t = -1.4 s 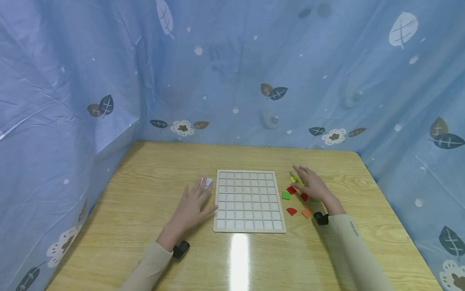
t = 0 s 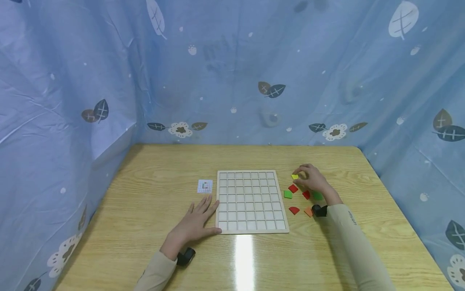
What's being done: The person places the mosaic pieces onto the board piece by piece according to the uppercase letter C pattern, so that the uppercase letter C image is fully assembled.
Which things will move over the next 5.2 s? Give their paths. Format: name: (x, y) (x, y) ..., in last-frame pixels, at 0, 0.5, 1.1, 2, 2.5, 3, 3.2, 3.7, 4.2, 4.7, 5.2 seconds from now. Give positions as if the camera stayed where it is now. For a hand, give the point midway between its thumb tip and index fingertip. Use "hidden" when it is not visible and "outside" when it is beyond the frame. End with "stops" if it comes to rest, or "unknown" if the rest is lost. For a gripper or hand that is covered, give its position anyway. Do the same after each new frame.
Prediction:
yellow quarter-circle mosaic piece: (295, 176) (294, 176) (286, 174) (267, 175) (256, 177) (246, 179) (244, 180) (243, 180) stops
right hand: (296, 179) (296, 179) (287, 176) (267, 178) (256, 180) (246, 182) (244, 183) stops

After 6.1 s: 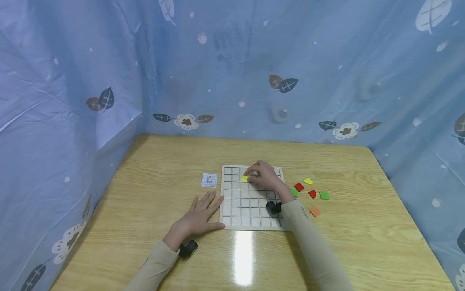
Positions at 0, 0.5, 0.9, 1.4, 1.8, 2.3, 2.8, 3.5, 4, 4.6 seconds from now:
red square mosaic piece: (299, 187) (299, 187) (299, 187) (299, 187) (299, 187) (299, 187) (299, 187) (299, 188) (300, 185) (289, 183)
right hand: (247, 178) (248, 180) (252, 179) (266, 179) (277, 183) (289, 185) (300, 187) (304, 187) (304, 186) (294, 185)

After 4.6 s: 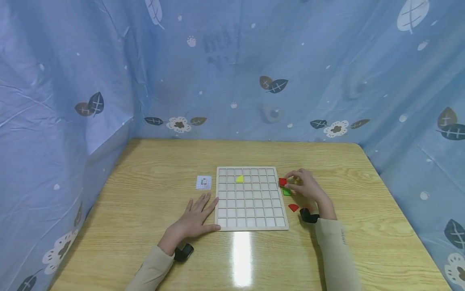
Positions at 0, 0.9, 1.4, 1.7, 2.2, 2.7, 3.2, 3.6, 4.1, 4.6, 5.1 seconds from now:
red square mosaic piece: (283, 182) (260, 183) (251, 180) stops
right hand: (287, 184) (263, 185) (254, 181) (250, 181) (251, 181) (258, 180) (269, 181) (276, 181) (289, 179) (301, 179) (304, 182)

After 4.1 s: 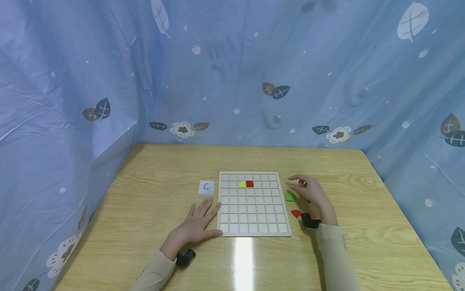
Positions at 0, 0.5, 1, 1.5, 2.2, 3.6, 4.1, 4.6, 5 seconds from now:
yellow quarter-circle mosaic piece: (304, 184) (304, 184) (304, 185) (302, 185) (294, 183) (264, 185) stops
right hand: (291, 184) (303, 184) (307, 187) (306, 187) (298, 184) (267, 187) stops

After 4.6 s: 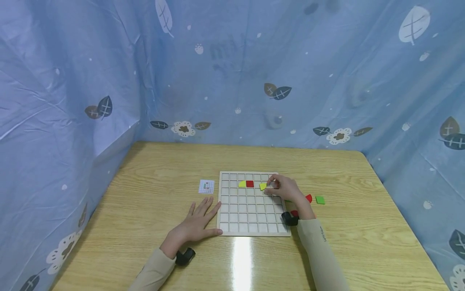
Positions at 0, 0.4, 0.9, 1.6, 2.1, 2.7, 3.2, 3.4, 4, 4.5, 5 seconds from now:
right hand: (268, 190) (265, 189) (262, 185) (268, 189) (279, 191) (292, 194) (294, 200) (294, 200) (293, 201) (294, 198) (290, 195)

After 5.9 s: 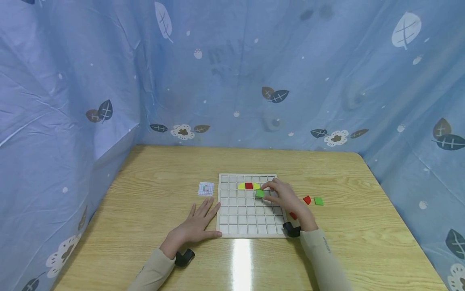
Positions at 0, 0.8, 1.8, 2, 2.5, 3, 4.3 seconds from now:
green square mosaic piece: (260, 194) (245, 192) (242, 193) stops
right hand: (263, 195) (248, 193) (245, 193) (247, 193) (249, 195) (259, 194) (298, 197)

